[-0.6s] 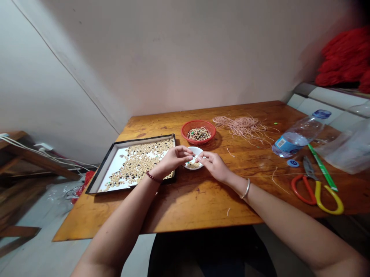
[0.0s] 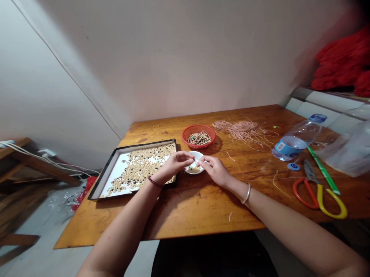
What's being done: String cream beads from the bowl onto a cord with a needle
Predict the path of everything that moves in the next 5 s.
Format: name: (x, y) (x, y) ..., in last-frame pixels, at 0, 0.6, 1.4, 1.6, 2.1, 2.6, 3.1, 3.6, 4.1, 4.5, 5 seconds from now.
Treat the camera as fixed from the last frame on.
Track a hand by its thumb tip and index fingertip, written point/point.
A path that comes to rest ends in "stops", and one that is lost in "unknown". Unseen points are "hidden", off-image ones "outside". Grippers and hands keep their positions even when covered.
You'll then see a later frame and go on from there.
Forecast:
small cream bead: hidden hidden hidden (174, 151) (193, 158) (193, 158) (194, 159) (194, 161) stops
left hand: (195, 162)/(194, 160) (185, 151)/(188, 153) (168, 160)/(166, 162) (173, 154)/(173, 154) (195, 160)/(189, 157) (195, 160)/(188, 158) (195, 161)/(186, 157) (196, 164)/(188, 159) stops

